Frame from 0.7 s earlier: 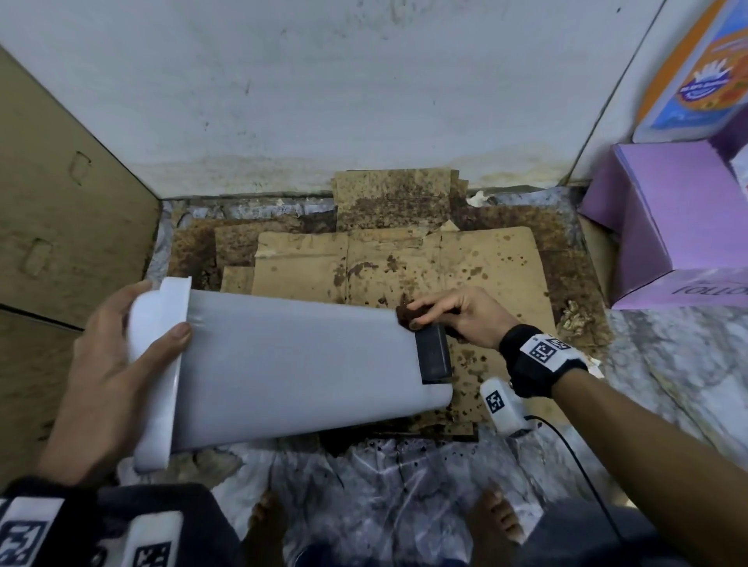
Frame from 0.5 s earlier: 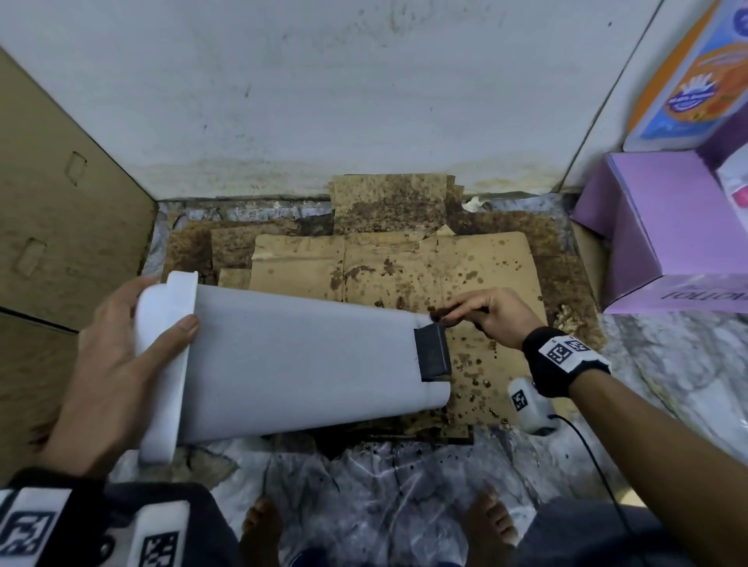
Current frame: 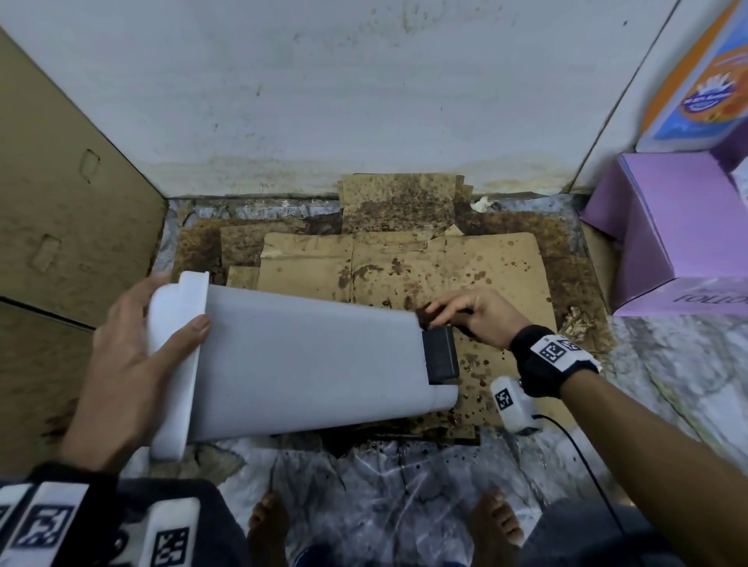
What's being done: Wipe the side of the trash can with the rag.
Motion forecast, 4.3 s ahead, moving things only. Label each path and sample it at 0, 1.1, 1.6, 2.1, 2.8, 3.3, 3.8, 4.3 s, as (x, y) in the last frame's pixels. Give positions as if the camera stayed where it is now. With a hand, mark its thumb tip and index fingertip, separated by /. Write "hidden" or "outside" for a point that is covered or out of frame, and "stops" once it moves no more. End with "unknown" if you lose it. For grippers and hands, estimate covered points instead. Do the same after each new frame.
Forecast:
white pedal trash can: (298, 362) (287, 365) (289, 366) (285, 366) (304, 364) (306, 390) (281, 400) (304, 398)
brown rag: (430, 316) (407, 305) (427, 305) (387, 319) (393, 229) (360, 293) (345, 305) (405, 326)
left hand: (198, 322)/(173, 276) (194, 320)/(170, 274) (204, 317)/(168, 277) (204, 316)/(166, 275) (228, 290)/(197, 244) (311, 333)/(244, 211) (221, 409)/(169, 357) (271, 381)/(194, 305)
right hand: (445, 318)/(431, 323) (395, 288)/(381, 276) (431, 274)/(411, 274) (397, 308)/(375, 298) (405, 211)/(378, 198) (292, 286)/(290, 244) (275, 286)/(275, 251) (331, 296)/(327, 244)

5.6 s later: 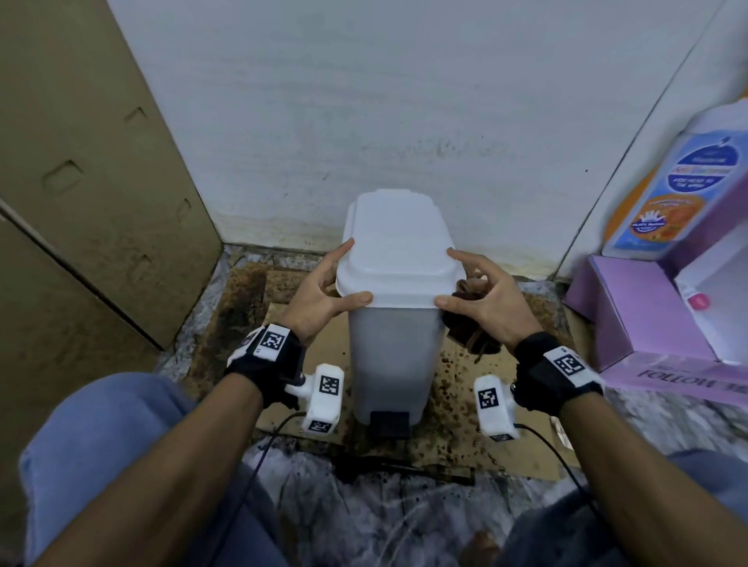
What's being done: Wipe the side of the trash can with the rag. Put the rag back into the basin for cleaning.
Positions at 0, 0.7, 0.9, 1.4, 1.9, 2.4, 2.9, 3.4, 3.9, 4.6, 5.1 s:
white pedal trash can: (397, 306) (410, 293) (407, 297) (404, 309) (400, 318) (398, 322) stops
brown rag: (470, 321) (470, 324) (466, 331) (460, 365) (459, 380) (457, 393) (455, 359) (473, 322) (710, 393) outside outside
left hand: (371, 298)/(353, 243) (391, 308)/(375, 256) (386, 318)/(372, 262) (380, 358)/(364, 297) (375, 370)/(362, 307) (372, 372)/(355, 305) (439, 339)/(441, 294) (474, 307)/(473, 285) (693, 355)/(700, 350) outside outside
right hand: (436, 301)/(445, 254) (442, 319)/(455, 274) (437, 324)/(452, 277) (430, 365)/(444, 312) (428, 377)/(442, 324) (428, 380)/(441, 325) (438, 329)/(450, 324) (494, 341)/(471, 317) outside/(737, 360) outside outside

